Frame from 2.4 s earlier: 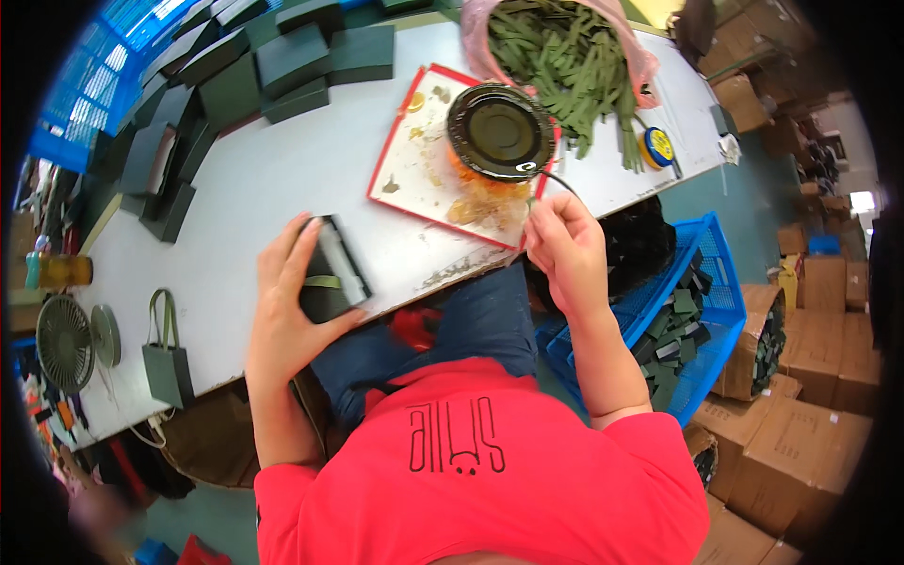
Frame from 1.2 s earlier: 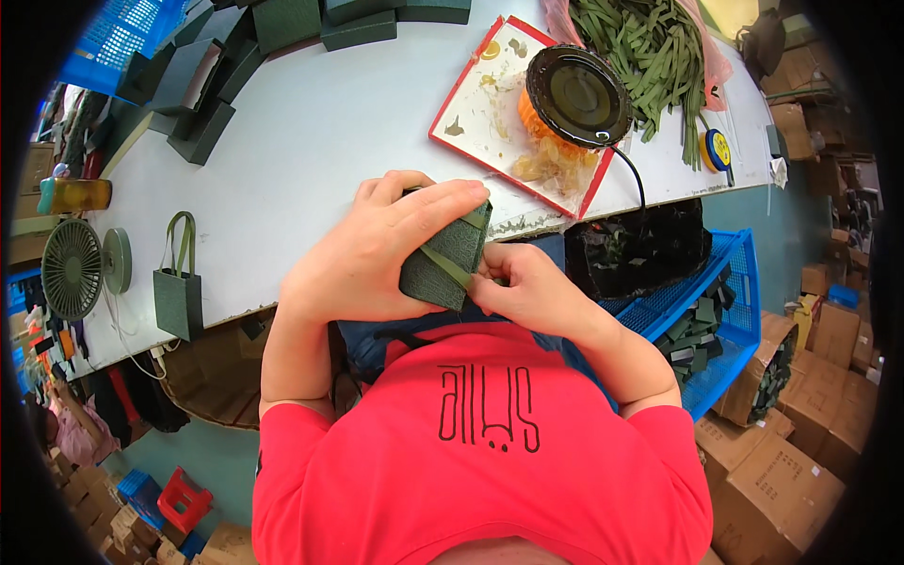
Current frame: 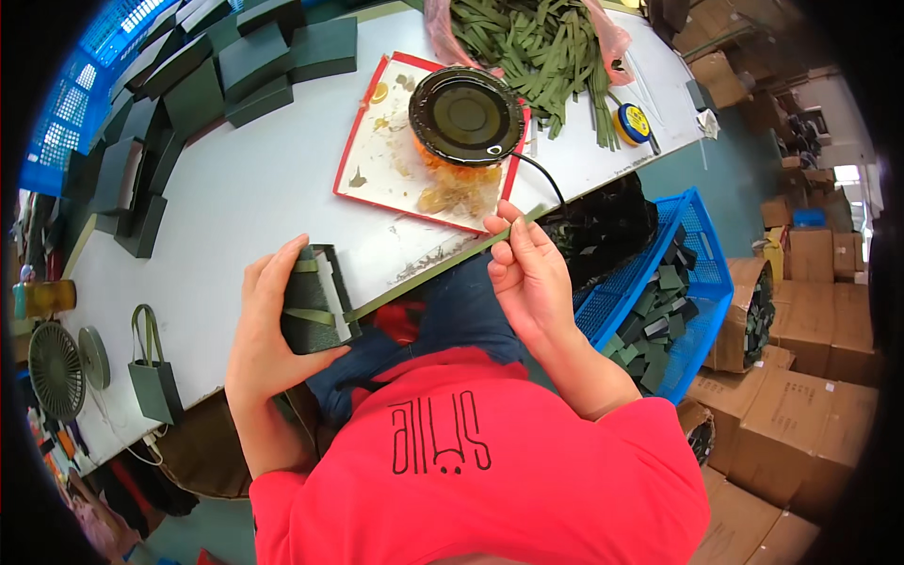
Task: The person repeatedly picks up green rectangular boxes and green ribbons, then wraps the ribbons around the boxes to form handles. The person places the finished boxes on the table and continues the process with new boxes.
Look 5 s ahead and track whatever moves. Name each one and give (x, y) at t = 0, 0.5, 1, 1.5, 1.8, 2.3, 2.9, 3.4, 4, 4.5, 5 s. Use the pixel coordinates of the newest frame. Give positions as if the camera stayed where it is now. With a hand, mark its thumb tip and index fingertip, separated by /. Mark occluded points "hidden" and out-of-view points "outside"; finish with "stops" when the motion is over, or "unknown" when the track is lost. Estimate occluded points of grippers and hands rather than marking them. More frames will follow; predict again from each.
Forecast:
dark green box: (316, 299) (346, 292) (360, 291) (360, 292) (376, 311) (381, 318) (380, 316) (369, 313) (391, 328) (377, 295) (123, 428)
green ribbon: (441, 266) (479, 286) (469, 272) (472, 278) (451, 344) (455, 353) (459, 341) (432, 303) (415, 371) (354, 356) (133, 323)
left hand: (335, 345)/(302, 239) (359, 337)/(339, 234) (372, 335)/(358, 236) (374, 337)/(358, 235) (382, 359)/(377, 243) (384, 358)/(382, 247) (375, 353)/(387, 256) (371, 356)/(367, 244) (380, 365)/(400, 271) (379, 342)/(351, 245) (167, 370)/(120, 360)
right hand: (523, 219)/(503, 205) (526, 186)/(507, 189) (501, 164)/(489, 181) (504, 177)/(498, 192) (437, 263)/(442, 277) (410, 287)/(432, 302) (414, 275)/(419, 293) (566, 186)/(547, 176) (406, 288)/(419, 288) (490, 255)/(486, 258) (582, 205)/(565, 209)

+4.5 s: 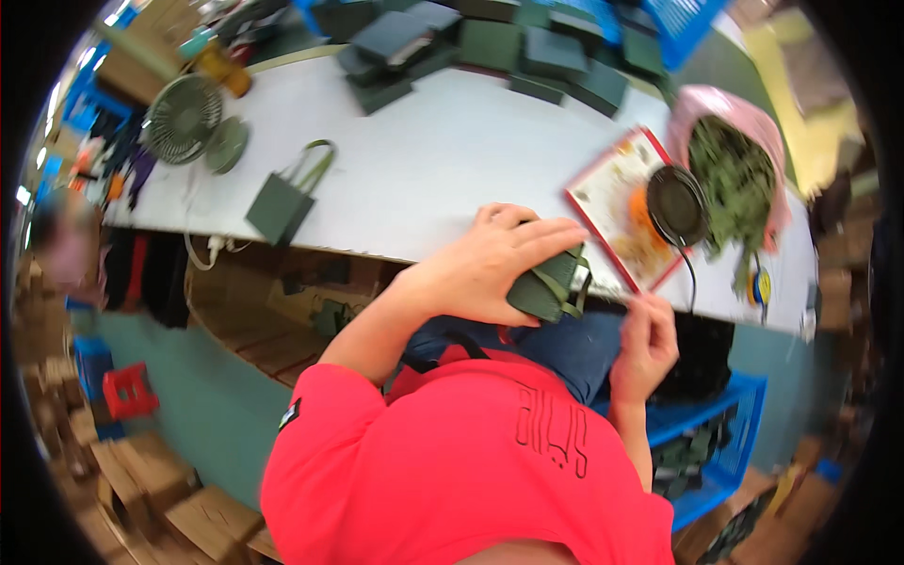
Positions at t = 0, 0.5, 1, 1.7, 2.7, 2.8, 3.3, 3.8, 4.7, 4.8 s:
dark green box: (548, 280) (287, 196) (309, 205) stops
dark green box: (391, 38) (391, 38) (385, 38) (508, 177) (521, 175) stops
green ribbon: (585, 287) (316, 148) (323, 147) (332, 145) stops
left hand: (530, 311)/(573, 230) (302, 208)/(263, 166) (372, 66)/(351, 31) (479, 219)/(477, 169) (605, 338)/(628, 333) (604, 337)/(624, 334) (614, 335)/(630, 330) (611, 330)/(629, 320) (613, 310)/(621, 303) (611, 313)/(621, 308)
right hand: (638, 305)/(634, 305) (704, 313)/(692, 309) (669, 304)/(696, 271) (722, 277)/(720, 272) (605, 339)/(610, 335) (603, 338)/(607, 336) (624, 334)/(623, 339) (624, 320)/(614, 331) (632, 314)/(612, 351) (634, 315)/(612, 349)

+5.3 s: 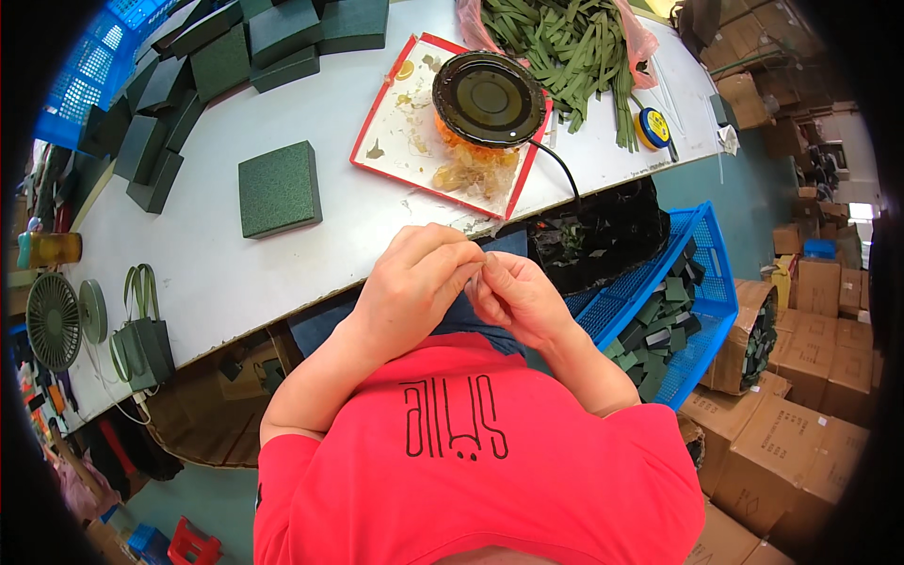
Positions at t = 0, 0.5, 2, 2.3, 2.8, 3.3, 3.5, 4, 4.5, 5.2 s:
dark green box: (280, 189) (280, 189) (286, 209) (301, 207) (327, 221) (328, 222) (329, 222) (330, 219) (361, 249) (375, 265)
green ribbon: hidden hidden hidden (539, 221) (502, 212) (505, 204) (505, 203) (509, 203) (416, 278) (423, 280)
left hand: (467, 263)/(471, 256) (436, 241)/(435, 238) (280, 255)/(283, 191) (322, 249)/(283, 167) (340, 261)/(320, 179) (342, 259)/(321, 181) (342, 260)/(320, 181) (346, 258)/(320, 177) (384, 297)/(373, 181) (389, 303)/(402, 206)
right hand: (491, 253)/(483, 293) (497, 256)/(500, 306) (598, 153)/(606, 160) (553, 222)/(548, 212) (522, 182)/(514, 179) (523, 150)/(516, 160) (520, 146)/(515, 159) (529, 161)/(529, 174) (417, 277)/(429, 285) (406, 292)/(427, 301)

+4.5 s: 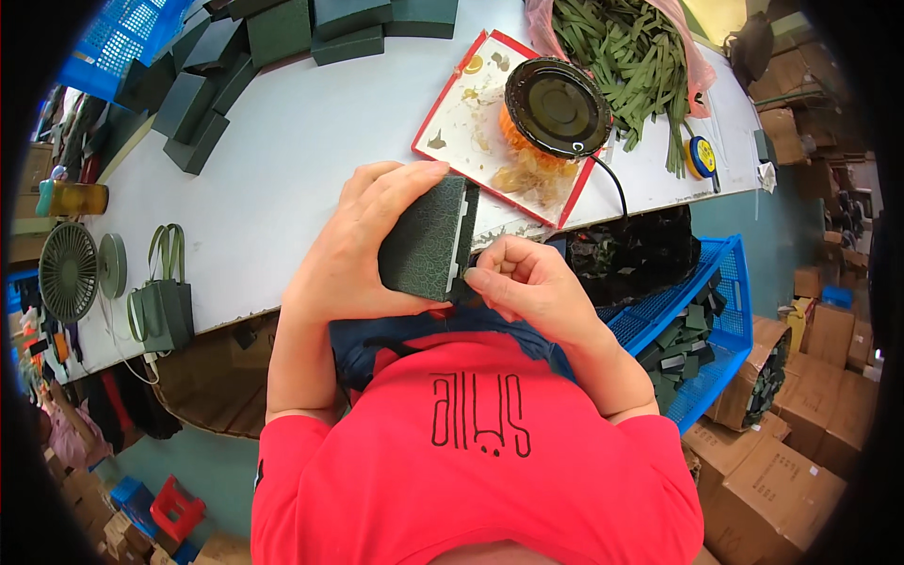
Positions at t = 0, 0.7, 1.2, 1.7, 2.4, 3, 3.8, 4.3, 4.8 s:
dark green box: (428, 240) (441, 258) (422, 227) (406, 241) (425, 247) (433, 249) (443, 269) (450, 280) (433, 266)
green ribbon: (470, 275) (471, 277) (469, 256) (509, 247) (518, 242) (520, 240) (513, 331) (515, 328) (509, 274)
left hand: (433, 290)/(443, 172) (437, 296)/(469, 201) (428, 276)/(428, 158) (408, 295)/(400, 180) (418, 298)/(425, 193) (421, 303)/(436, 196) (438, 320)/(462, 204) (437, 320)/(473, 221) (426, 318)/(451, 206)
right hand: (473, 275)/(481, 283) (453, 287)/(473, 299) (494, 296)/(479, 323) (592, 221)/(566, 201) (601, 176)/(581, 176) (582, 157)/(573, 173) (493, 251)/(493, 268) (480, 258)/(493, 275) (543, 206)/(530, 202)

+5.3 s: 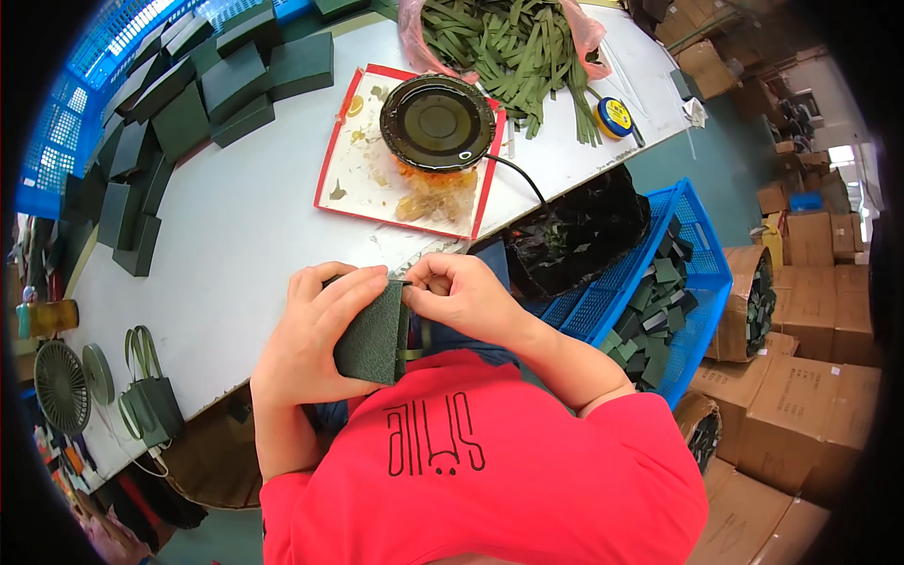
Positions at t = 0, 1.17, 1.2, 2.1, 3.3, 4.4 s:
dark green box: (371, 329) (208, 267) (214, 270) (276, 281) (326, 290) (339, 296)
green ribbon: (424, 339) hidden hidden (282, 289) (319, 304) (335, 305)
green ribbon: hidden (553, 127) (554, 126) (479, 218) (412, 275) (392, 311)
left hand: (380, 370)/(382, 281) (227, 282)/(213, 311) (241, 287)/(225, 308) (301, 316)/(272, 239) (357, 336)/(318, 230) (366, 338)/(337, 235)
right hand: (401, 296)/(410, 298) (553, 138)/(557, 144) (555, 140)/(560, 146) (485, 183)/(481, 185) (419, 277)/(428, 282) (395, 284)/(388, 297)

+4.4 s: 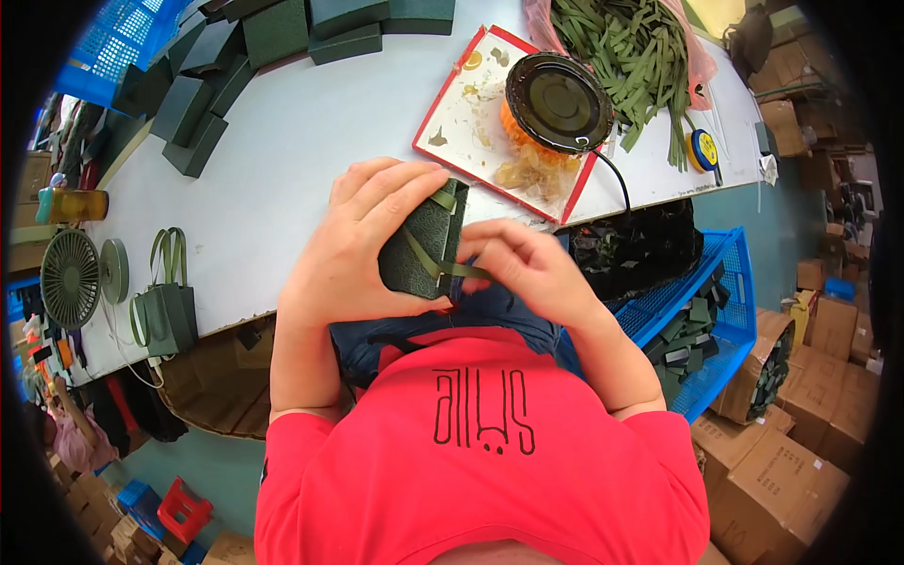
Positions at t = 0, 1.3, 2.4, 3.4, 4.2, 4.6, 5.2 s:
dark green box: (424, 242) (404, 244) (441, 246) (450, 266) (443, 262) (450, 268) (437, 252)
green ribbon: (417, 250) (394, 256) (434, 258) (439, 277) (436, 273) (446, 275) (428, 261)
green ribbon: (470, 271) (498, 239) (530, 233) (518, 329) (498, 302) (479, 294) (496, 239)
left hand: (435, 292)/(443, 178) (420, 298)/(413, 187) (451, 302)/(457, 192) (456, 329)/(474, 192) (451, 319)/(468, 199) (453, 313)/(477, 203) (449, 305)/(457, 184)
right hand: (483, 245)/(468, 257) (595, 183)/(577, 181) (586, 149)/(578, 159) (496, 236)/(498, 249) (489, 230)/(480, 250) (479, 234)/(479, 251) (466, 317)/(458, 282)

